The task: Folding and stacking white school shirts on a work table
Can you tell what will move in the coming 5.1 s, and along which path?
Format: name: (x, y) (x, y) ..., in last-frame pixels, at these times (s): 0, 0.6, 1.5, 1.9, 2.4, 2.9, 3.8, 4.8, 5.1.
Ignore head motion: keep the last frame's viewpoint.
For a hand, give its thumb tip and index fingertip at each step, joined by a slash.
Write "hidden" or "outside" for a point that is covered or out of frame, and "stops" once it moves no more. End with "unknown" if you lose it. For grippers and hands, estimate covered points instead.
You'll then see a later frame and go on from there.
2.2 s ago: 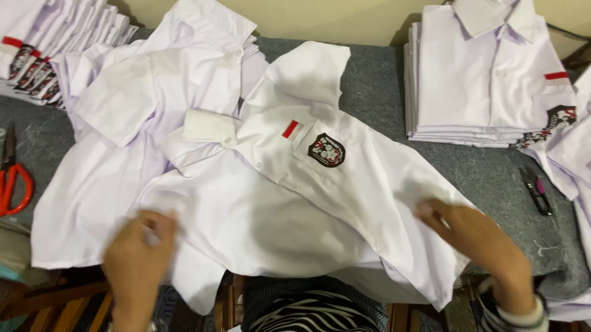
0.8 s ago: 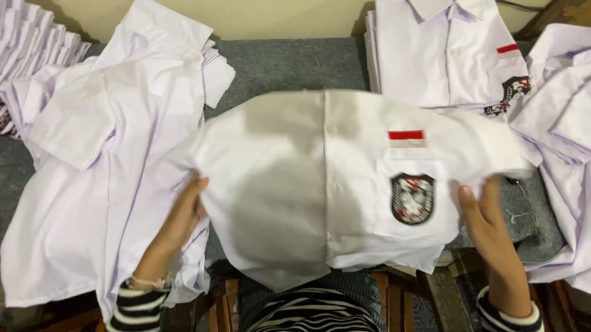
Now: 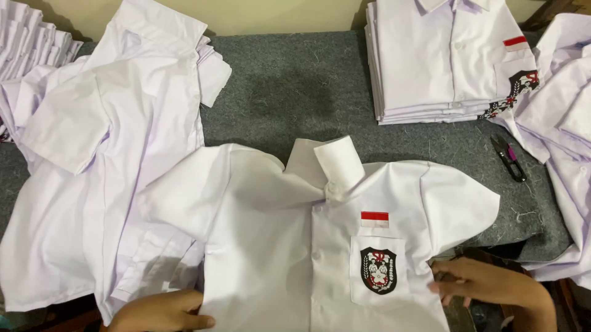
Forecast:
white school shirt with pocket badge: (316, 242) (317, 234) (319, 207) stops
left hand: (217, 321)/(202, 320) (234, 151)/(229, 148) (164, 160)/(167, 147) (129, 138)/(116, 127) (143, 199)/(144, 206) (130, 198)/(130, 188) (131, 172)/(129, 155) (185, 174)/(185, 149) (193, 167)/(183, 143)
right hand: (430, 291)/(427, 292) (427, 170)/(427, 176) (479, 177)/(495, 170) (514, 146)/(520, 141) (515, 189)/(526, 188) (495, 199)/(508, 175) (505, 179)/(520, 160) (444, 171)/(442, 152) (387, 173)/(383, 149)

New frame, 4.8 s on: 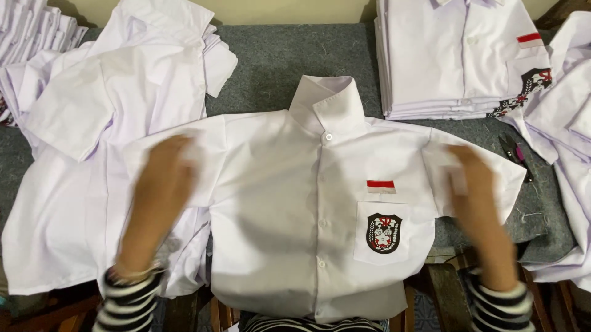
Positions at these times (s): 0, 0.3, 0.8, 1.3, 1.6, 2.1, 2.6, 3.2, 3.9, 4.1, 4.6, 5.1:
white school shirt with pocket badge: (323, 203) (323, 203) (323, 203) (323, 203) (323, 203) (321, 202) (321, 200) (320, 201) (321, 187) stops
left hand: (190, 164)/(191, 139) (198, 158)/(189, 134) (260, 182)/(261, 152) (187, 156)/(163, 126) (257, 143)/(262, 121) (331, 81)/(337, 83) (335, 92)/(340, 95) (350, 115)/(346, 94) (319, 76)/(299, 53) (311, 71)/(306, 71) (305, 64)/(302, 67) (296, 57)/(293, 64)
right hand: (451, 170)/(449, 151) (393, 170)/(389, 146) (381, 171)/(373, 142) (437, 152)/(442, 126) (349, 146)/(336, 127) (364, 84)/(364, 84) (351, 106)/(350, 89) (342, 114)/(349, 95) (347, 90)/(346, 84) (351, 86)/(350, 83) (352, 98)/(349, 96) (349, 116)/(347, 114)

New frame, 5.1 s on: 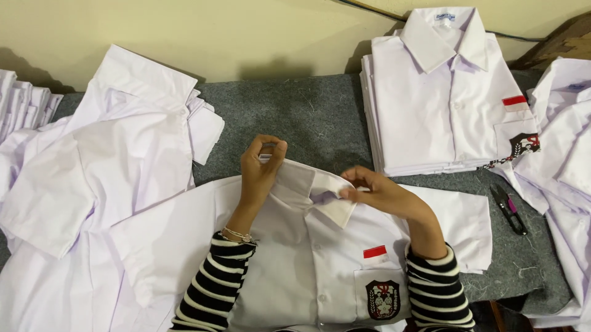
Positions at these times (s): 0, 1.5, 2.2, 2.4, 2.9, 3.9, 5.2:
left hand: (285, 141)/(282, 144) (282, 140)/(280, 143) (281, 185)/(302, 162) (276, 171)/(297, 163) (270, 166)/(295, 168) (318, 189)/(320, 184) (344, 208)/(338, 193)
right hand: (343, 193)/(340, 185) (340, 162)/(335, 176) (345, 164)/(338, 173) (347, 171)/(340, 179) (336, 175)/(330, 188) (333, 182)/(332, 197) (341, 173)/(333, 152)

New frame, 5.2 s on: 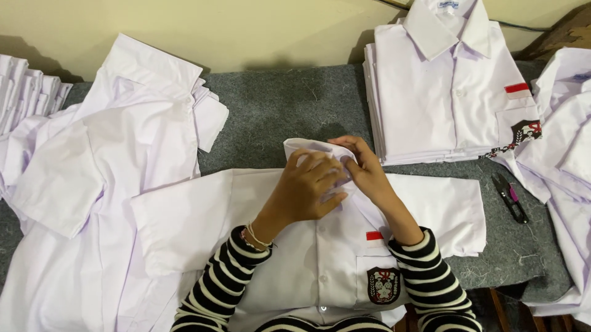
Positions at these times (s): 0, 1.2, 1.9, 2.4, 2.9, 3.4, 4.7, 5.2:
left hand: (346, 191)/(340, 177) (303, 164)/(315, 150) (286, 174)/(309, 152) (296, 155)/(300, 155) (301, 160)/(303, 158) (309, 157)/(317, 161) (302, 158)/(302, 144) (292, 155)/(292, 141)
right hand: (343, 160)/(335, 139) (337, 165)/(327, 160) (332, 172)/(330, 170) (339, 167)/(330, 164) (349, 155)/(346, 161) (344, 156)/(343, 156) (295, 200)/(305, 192) (309, 207)/(310, 201)

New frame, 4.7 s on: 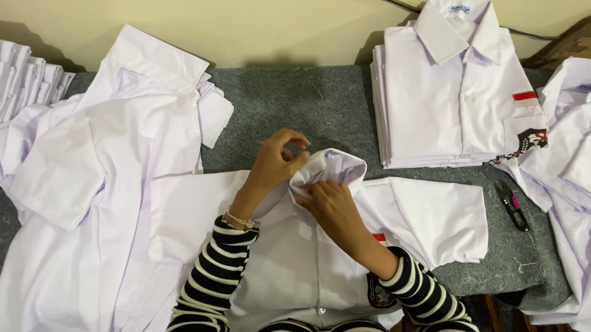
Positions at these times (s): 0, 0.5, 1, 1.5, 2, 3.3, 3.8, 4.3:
white school shirt with pocket badge: (320, 251) (321, 252) (321, 251) (324, 252) (323, 251) (323, 251) (325, 256) (324, 267)
left hand: (307, 157)/(308, 143) (297, 154)/(298, 139) (306, 172)/(313, 167) (310, 174)/(304, 175) (304, 151)/(299, 133) (305, 160)/(306, 149) (291, 152)/(302, 155) (284, 185)/(285, 184)
right hand: (298, 199)/(308, 191) (312, 207)/(314, 201) (310, 195)/(314, 191) (315, 193)/(322, 192) (351, 150)/(351, 143) (344, 154)/(339, 156) (365, 150)/(347, 165) (374, 180)/(368, 174)

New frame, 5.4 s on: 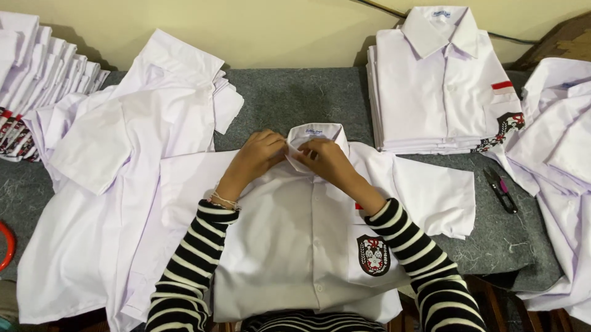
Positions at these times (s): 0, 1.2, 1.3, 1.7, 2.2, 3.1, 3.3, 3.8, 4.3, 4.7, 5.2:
white school shirt with pocket badge: (316, 229) (317, 226) (317, 226) (317, 224) (317, 222) (318, 223) (318, 221) (319, 221) (319, 215) stops
left hand: (283, 158)/(284, 150) (298, 141)/(295, 129) (298, 139)/(293, 131) (297, 127)/(297, 135) (296, 129)/(293, 134) (299, 130)/(291, 133) (298, 131)/(297, 130) (301, 127)/(300, 126) (304, 119)/(300, 118) (299, 122)/(283, 134) (300, 127)/(301, 121)
right hand: (295, 157)/(299, 151) (306, 141)/(307, 141) (321, 134)/(321, 133) (352, 129)/(343, 120) (349, 123)/(338, 123) (343, 126)/(341, 122) (343, 124)/(342, 119) (341, 124)/(340, 124) (334, 124)/(337, 117) (298, 164)/(297, 142) (330, 133)/(309, 133)

